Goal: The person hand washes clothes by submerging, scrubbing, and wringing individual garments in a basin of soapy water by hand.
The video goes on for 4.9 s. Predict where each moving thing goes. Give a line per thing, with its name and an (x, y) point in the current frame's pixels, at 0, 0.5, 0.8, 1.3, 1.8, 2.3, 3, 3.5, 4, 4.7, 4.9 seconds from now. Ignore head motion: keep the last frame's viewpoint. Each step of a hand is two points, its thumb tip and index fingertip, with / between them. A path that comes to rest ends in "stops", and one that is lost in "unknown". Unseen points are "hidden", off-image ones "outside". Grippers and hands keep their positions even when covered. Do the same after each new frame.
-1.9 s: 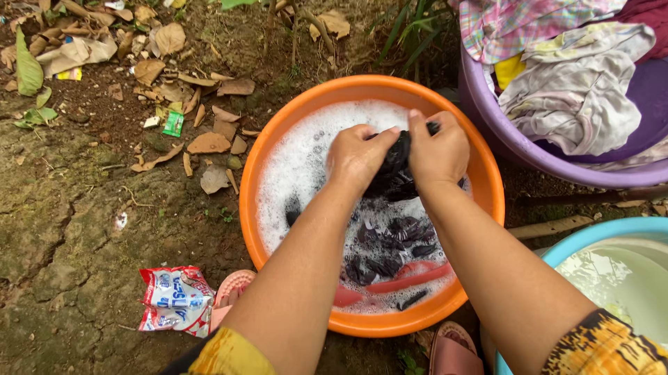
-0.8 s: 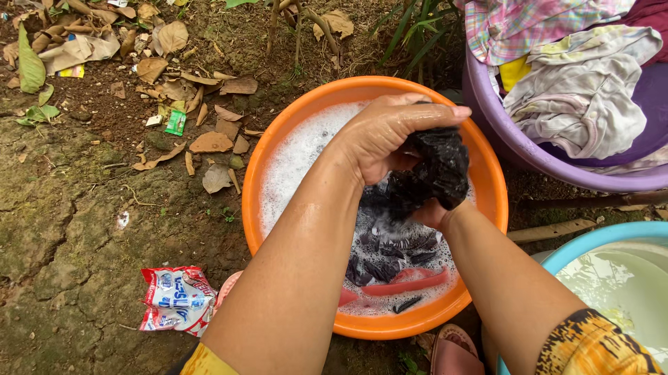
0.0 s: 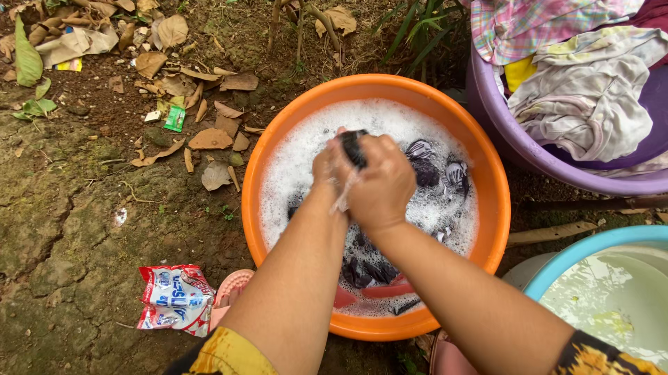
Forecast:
black garment: (353, 151) (365, 152) (382, 155) (360, 199) (361, 185) (380, 180) (385, 165) (346, 191) (387, 176) (349, 149) (339, 138)
left hand: (331, 132)/(354, 134) (359, 113)/(366, 135) (383, 110)/(383, 123) (340, 229)/(345, 214) (356, 167)/(366, 185) (382, 147)/(393, 160) (387, 126)/(380, 140) (345, 215)/(318, 206) (394, 155)/(393, 152) (335, 135)/(344, 141) (333, 127)/(344, 134)
right hand: (332, 143)/(350, 146) (352, 140)/(361, 155) (400, 118)/(411, 129) (379, 231)/(374, 209) (363, 173)/(358, 162) (378, 116)/(399, 128) (404, 122)/(418, 127) (383, 219)/(373, 202) (398, 176)/(385, 179) (330, 154)/(340, 163) (324, 138)/(338, 147)

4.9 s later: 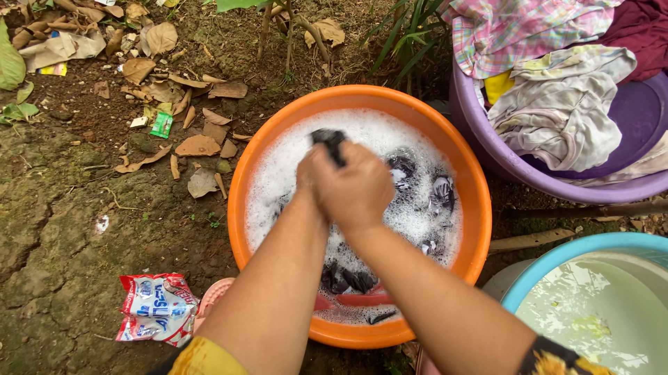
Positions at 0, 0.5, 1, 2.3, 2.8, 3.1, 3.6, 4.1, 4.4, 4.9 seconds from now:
black garment: (331, 148) (367, 156) (360, 182) (377, 156) (377, 176) (368, 148) (354, 178) (363, 192) (396, 153) (362, 161)
left hand: (325, 137)/(336, 144) (356, 138)/(368, 152) (348, 170)/(332, 169) (356, 134)/(368, 141) (356, 145)/(370, 167) (351, 139)/(362, 150) (349, 197)/(341, 194) (369, 182)/(368, 185) (399, 105)/(401, 113) (360, 146)/(371, 159)
right hand: (317, 147)/(331, 156) (352, 152)/(361, 163) (379, 187)/(384, 167) (407, 125)/(405, 127) (375, 117)/(379, 123) (359, 148)/(365, 168) (362, 223)/(364, 195) (349, 220)/(357, 184) (371, 191)/(376, 177) (345, 155)/(355, 142)

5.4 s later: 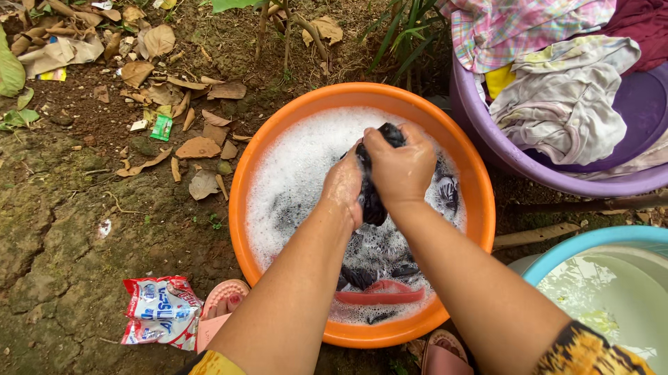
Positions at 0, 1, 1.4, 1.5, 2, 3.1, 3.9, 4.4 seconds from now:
black garment: (373, 177) (357, 203) (364, 201) (347, 191) (361, 192) (355, 189) (373, 163) (371, 174)
left hand: (360, 143)/(375, 153) (346, 218)/(339, 213) (346, 182)/(343, 201) (351, 172)/(364, 189) (361, 163)/(370, 165) (338, 213)/(331, 195) (437, 92)/(431, 94) (376, 165)/(361, 155)
right hand: (368, 130)/(380, 142) (389, 228)/(377, 206) (375, 195)/(373, 182) (351, 185)/(345, 173) (359, 141)/(373, 146) (376, 223)/(372, 195) (380, 176)/(370, 141) (383, 181)/(382, 175)

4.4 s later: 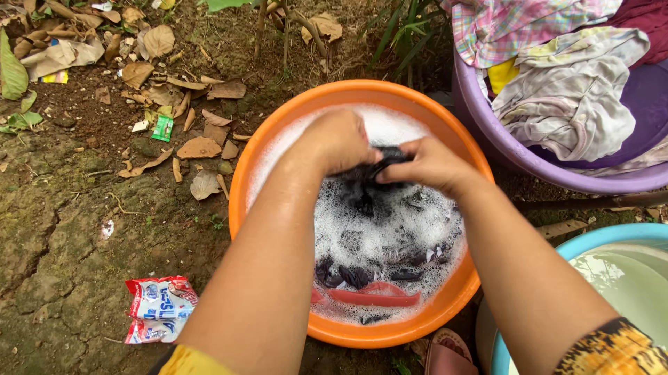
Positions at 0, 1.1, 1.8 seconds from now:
black garment: (373, 172) (367, 144) (356, 178)
left hand: (377, 163)/(362, 153) (368, 172)/(356, 152) (357, 217)/(349, 180)
right hand: (385, 179)/(384, 172) (397, 101)/(396, 71) (381, 216)/(374, 198)

